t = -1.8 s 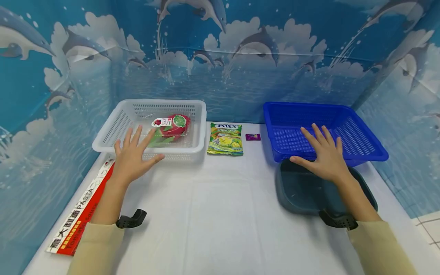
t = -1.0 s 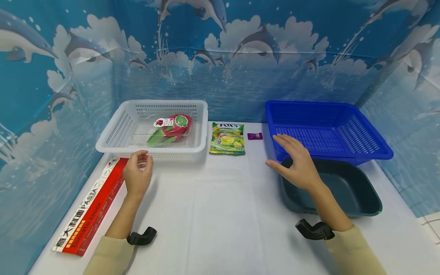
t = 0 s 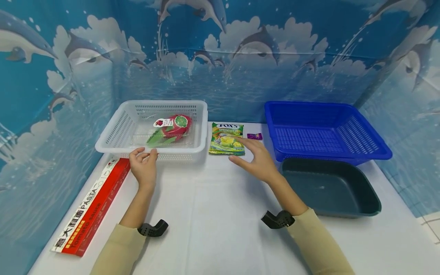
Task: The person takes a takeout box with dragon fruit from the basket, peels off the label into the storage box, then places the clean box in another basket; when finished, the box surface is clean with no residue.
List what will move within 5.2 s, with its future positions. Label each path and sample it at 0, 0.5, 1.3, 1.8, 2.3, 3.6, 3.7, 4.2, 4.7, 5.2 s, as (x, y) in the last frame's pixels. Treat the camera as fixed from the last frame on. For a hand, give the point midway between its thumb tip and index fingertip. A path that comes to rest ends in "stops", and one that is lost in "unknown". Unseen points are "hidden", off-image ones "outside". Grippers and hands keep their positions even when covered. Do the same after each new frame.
white and red fruit label sticker: (164, 123) (164, 123) (164, 123) (164, 123) (164, 123) (156, 122) (156, 122) (155, 123) (157, 121) (159, 114)
right hand: (239, 147) (219, 132) (198, 116) (191, 118) (197, 123) (186, 119) (186, 120) (185, 121) (188, 117) (192, 110)

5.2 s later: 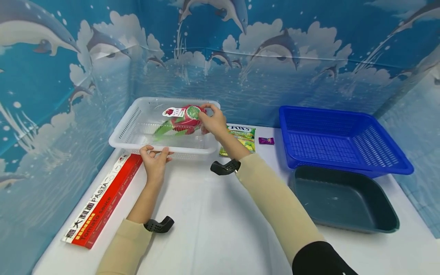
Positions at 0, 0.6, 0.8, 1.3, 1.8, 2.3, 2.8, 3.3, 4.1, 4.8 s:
clear plastic takeout box with dragon fruit: (175, 122) (189, 118) (194, 118) (209, 115) (222, 116) (238, 123) (252, 133) (252, 151) (246, 183) (240, 202)
white and red fruit label sticker: (174, 112) (189, 107) (194, 107) (210, 105) (225, 107) (241, 113) (254, 123) (254, 141) (248, 174) (239, 194)
right hand: (206, 110) (224, 106) (230, 107) (248, 105) (265, 107) (283, 115) (297, 127) (299, 145) (295, 177) (285, 196)

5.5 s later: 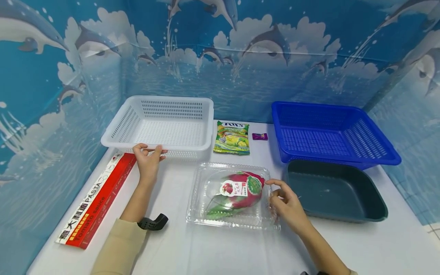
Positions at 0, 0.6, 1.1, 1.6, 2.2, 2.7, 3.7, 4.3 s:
white and red fruit label sticker: (234, 188) (233, 189) (233, 189) (233, 189) (232, 190) (233, 190) (267, 178) (286, 180)
left hand: (160, 145) (181, 153) (199, 171) (205, 178) (207, 181) stops
right hand: (276, 191) (275, 189) (275, 183) (254, 185) (251, 189) (249, 188) (286, 173) (306, 176)

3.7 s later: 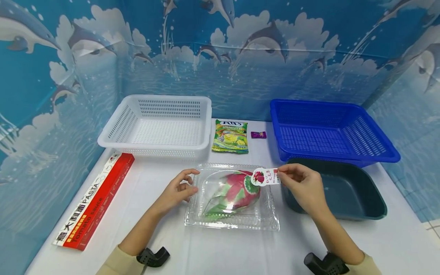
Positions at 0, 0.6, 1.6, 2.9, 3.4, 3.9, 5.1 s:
clear plastic takeout box with dragon fruit: (231, 196) (231, 196) (231, 196) (231, 196) (233, 197) (231, 197) (256, 165)
white and red fruit label sticker: (265, 177) (284, 178) (301, 190) (301, 197) stops
left hand: (205, 181) (205, 181) (205, 180) (206, 191) (206, 190) (203, 188) (225, 157)
right hand: (285, 172) (305, 174) (318, 185) (324, 179) (338, 163) (347, 152) (351, 153)

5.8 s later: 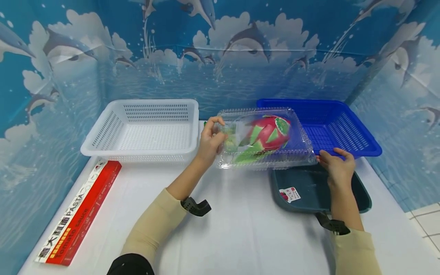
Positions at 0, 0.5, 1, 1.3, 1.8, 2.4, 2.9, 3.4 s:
clear plastic takeout box with dragon fruit: (263, 138) (281, 124) (298, 117) (303, 119) (302, 125) (301, 131) (306, 132) (309, 132)
left hand: (232, 130) (251, 114) (271, 103) (281, 104) (291, 109) (293, 116) stops

